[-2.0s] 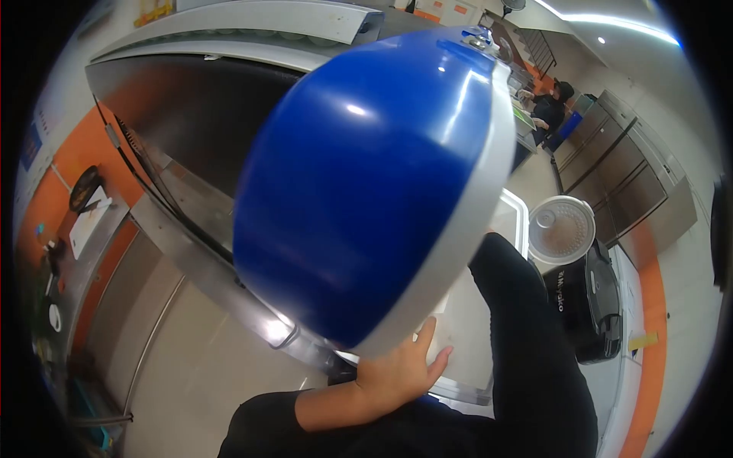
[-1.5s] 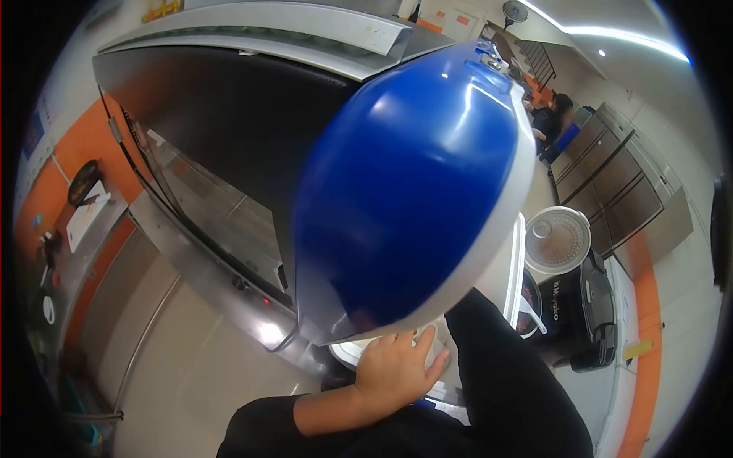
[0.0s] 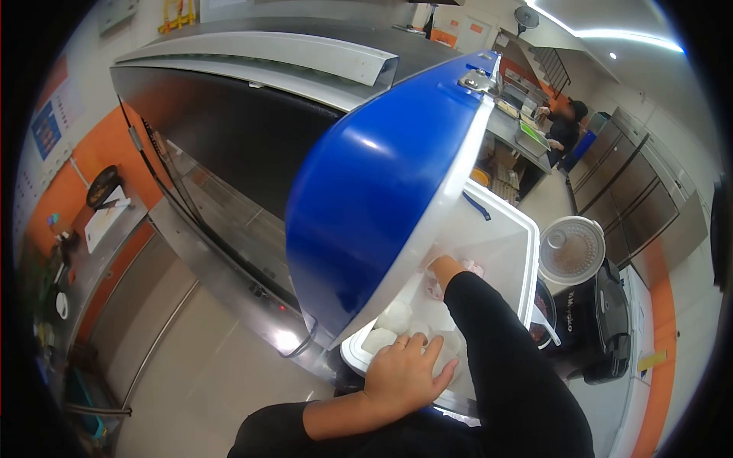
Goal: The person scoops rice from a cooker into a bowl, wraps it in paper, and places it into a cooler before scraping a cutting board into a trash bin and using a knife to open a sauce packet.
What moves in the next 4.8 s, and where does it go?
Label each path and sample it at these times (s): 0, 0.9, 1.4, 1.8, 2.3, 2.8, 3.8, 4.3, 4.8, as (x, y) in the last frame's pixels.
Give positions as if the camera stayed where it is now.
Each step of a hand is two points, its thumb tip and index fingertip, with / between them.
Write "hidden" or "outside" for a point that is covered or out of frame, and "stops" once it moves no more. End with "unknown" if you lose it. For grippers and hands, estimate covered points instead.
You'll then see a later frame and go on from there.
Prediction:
pink-printed wrapping paper sheet: hidden hidden hidden (550, 401) (550, 401) (550, 401) (538, 414) stops
left hand: (450, 359)/(438, 339) (451, 361)/(439, 339) (450, 361)/(441, 339) (452, 361)/(441, 341) (443, 356)/(445, 336) (420, 381)/(416, 351) (510, 433)/(508, 427) stops
right hand: (410, 257)/(413, 248) (458, 280)/(457, 270) (424, 254)/(426, 242) (414, 258)/(423, 245) (508, 247)/(501, 228) (537, 416)/(539, 411) (518, 430)/(516, 431) stops

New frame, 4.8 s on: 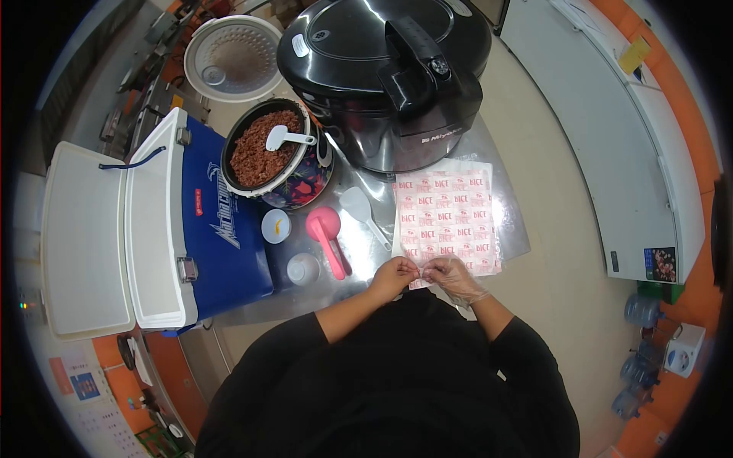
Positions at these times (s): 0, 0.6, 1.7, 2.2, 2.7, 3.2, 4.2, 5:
small pale blue bowl: (302, 269) (302, 269) (302, 269) (309, 248) (325, 261) (315, 264) (317, 270) (315, 272)
white rice paddle: (286, 137) (286, 137) (286, 137) (286, 137) (271, 142) (254, 118) (248, 122) (242, 150)
pink-printed wrapping paper sheet: (447, 226) (446, 225) (448, 228) (418, 249) (400, 244) stops
left hand: (417, 271)/(414, 266) (406, 266)/(396, 257) (418, 232)/(416, 227) (305, 249)/(284, 240) (317, 281)/(303, 254) (300, 278)/(281, 253) (303, 285)/(287, 260) (299, 286)/(287, 264)
right hand: (426, 268)/(423, 270) (432, 269)/(432, 267) (439, 272)/(438, 273) (386, 225)/(385, 220) (270, 135)/(276, 133) (244, 116)/(250, 115) (241, 126)/(244, 124) (232, 150)/(240, 142)

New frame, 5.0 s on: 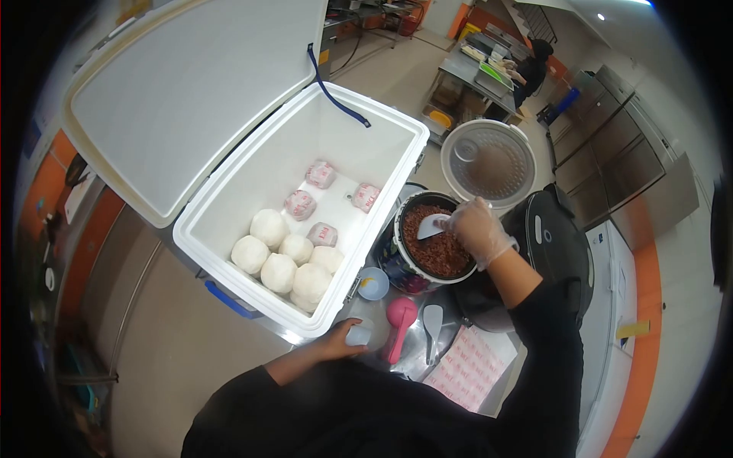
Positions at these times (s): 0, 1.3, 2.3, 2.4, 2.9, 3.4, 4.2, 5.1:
small pale blue bowl: (359, 335) (364, 335) (369, 334) (374, 331) (430, 225) (443, 224) (410, 261) (436, 243)
white rice paddle: (434, 226) (455, 247) (433, 240) (433, 241) (452, 221) (479, 216) (425, 246) (458, 241)
molded portion of red rice: hidden hidden hidden hidden hidden hidden (413, 261) (446, 237)
left hand: (365, 348)/(359, 319) (370, 325)/(370, 318) (371, 322)/(373, 316) (374, 316)/(377, 311) (444, 219)/(412, 207) (436, 201)/(444, 208) (393, 252)/(406, 246) (434, 229)/(425, 223)
right hand: (444, 227)/(448, 225) (466, 244)/(470, 248) (431, 231)/(436, 241) (432, 232)/(436, 240) (465, 226)/(462, 232) (501, 236)/(501, 240) (436, 242)/(438, 244) (475, 251)/(475, 254)

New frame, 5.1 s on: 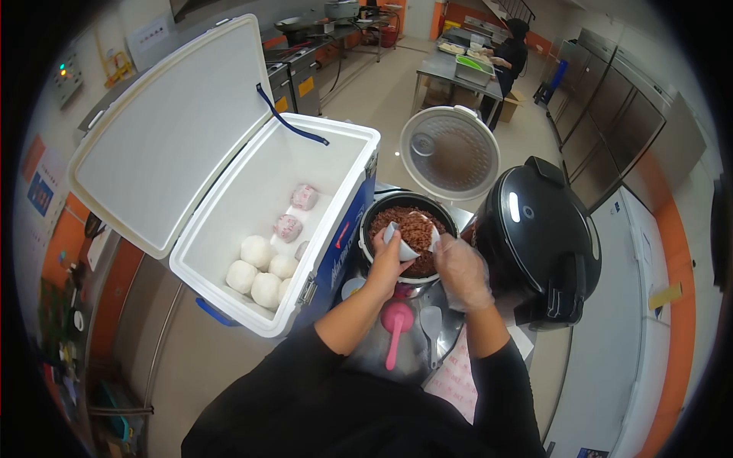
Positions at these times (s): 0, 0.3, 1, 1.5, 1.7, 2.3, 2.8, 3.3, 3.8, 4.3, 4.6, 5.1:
small pale blue bowl: (403, 242) (415, 240) (380, 231) (372, 246) (371, 246) (387, 242) (404, 233) (409, 234) (415, 240) (402, 221) (416, 236) (393, 213)
white rice paddle: (429, 236) (424, 233) (431, 221) (415, 233) (407, 236) (431, 234) (419, 239) (435, 230) (418, 228) (434, 239) (420, 220) (425, 241)
molded portion of red rice: (412, 234) (403, 232) (381, 228) (372, 245) (370, 245) (389, 238) (400, 233) (411, 227) (417, 238) (403, 218) (415, 234) (392, 209)
left hand: (394, 228)/(391, 224) (409, 220)/(407, 222) (359, 220)/(373, 217) (349, 239)/(364, 232) (348, 239)/(365, 234) (372, 231)/(373, 228) (408, 223)/(397, 217) (397, 218)/(409, 219) (404, 223)/(415, 223) (387, 210)/(394, 208) (400, 216)/(415, 219) (374, 205)/(386, 201)
right hand: (440, 242)/(444, 246) (442, 256)/(445, 252) (438, 228)/(440, 230) (427, 230)/(428, 231) (416, 232)/(420, 237) (445, 234)/(444, 240) (431, 264)/(434, 251) (453, 246)/(452, 248) (435, 235)/(435, 244) (449, 248)/(448, 254) (437, 233)/(437, 237) (441, 248)/(443, 252)

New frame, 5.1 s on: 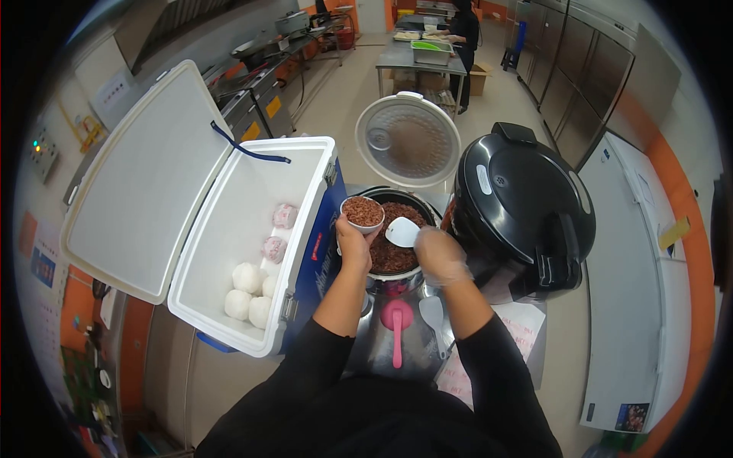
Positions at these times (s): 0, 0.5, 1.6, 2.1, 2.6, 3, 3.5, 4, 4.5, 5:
small pale blue bowl: (362, 214) (406, 242) (485, 364) (483, 363) (512, 361) (384, 350) (359, 341) stops
pink-printed wrapping paper sheet: (456, 376) (456, 376) (456, 376) (456, 376) (456, 376) (456, 376) (456, 376) (501, 376) (506, 374) (505, 367)
molded portion of red rice: (362, 211) (407, 241) hidden hidden (492, 362) stops
left hand: (340, 211)/(354, 203) (380, 236)/(403, 229) (443, 391)/(469, 392) (443, 392)/(465, 390) (438, 393)/(458, 391) (440, 397)/(459, 392) (447, 393)/(460, 388) (452, 377)/(463, 373) (456, 363)/(450, 362) (471, 374)/(475, 366)
right hand: (420, 238)/(423, 241) (428, 241)/(416, 235) (480, 366)/(496, 351) (475, 365)/(499, 348) (504, 364)/(512, 346) (389, 363)/(383, 331) (417, 372)/(430, 351) (506, 396)/(511, 386) (512, 381)/(509, 379) (505, 366)/(503, 367)

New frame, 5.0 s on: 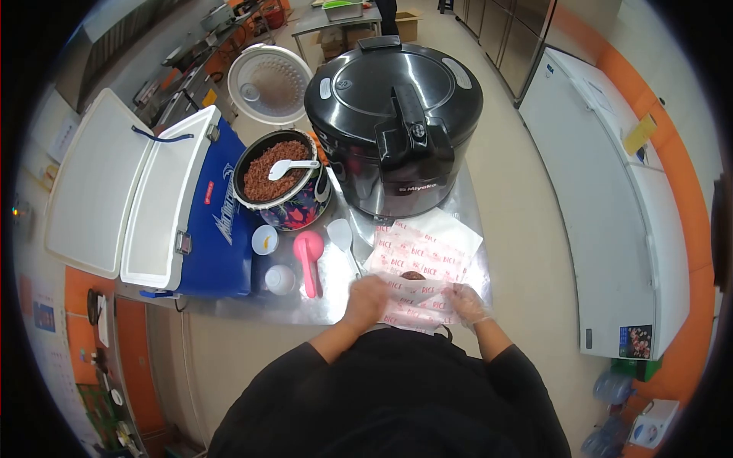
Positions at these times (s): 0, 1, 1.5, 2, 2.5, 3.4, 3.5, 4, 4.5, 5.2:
left hand: (388, 296)/(390, 286) (410, 307)/(417, 287) (408, 306)/(416, 287) (405, 307)/(417, 287) (408, 303)/(418, 285) (407, 301)/(417, 283) (407, 301)/(417, 284) (389, 293)/(387, 273) (385, 289)/(394, 278) (393, 273)/(394, 265)
right hand: (444, 288)/(445, 291) (416, 250)/(419, 229) (417, 258)/(410, 243) (429, 254)/(429, 241) (439, 258)/(438, 244) (426, 270)/(424, 265) (425, 276)/(419, 270) (426, 291)/(416, 276) (429, 299)/(421, 284) (431, 289)/(439, 279)

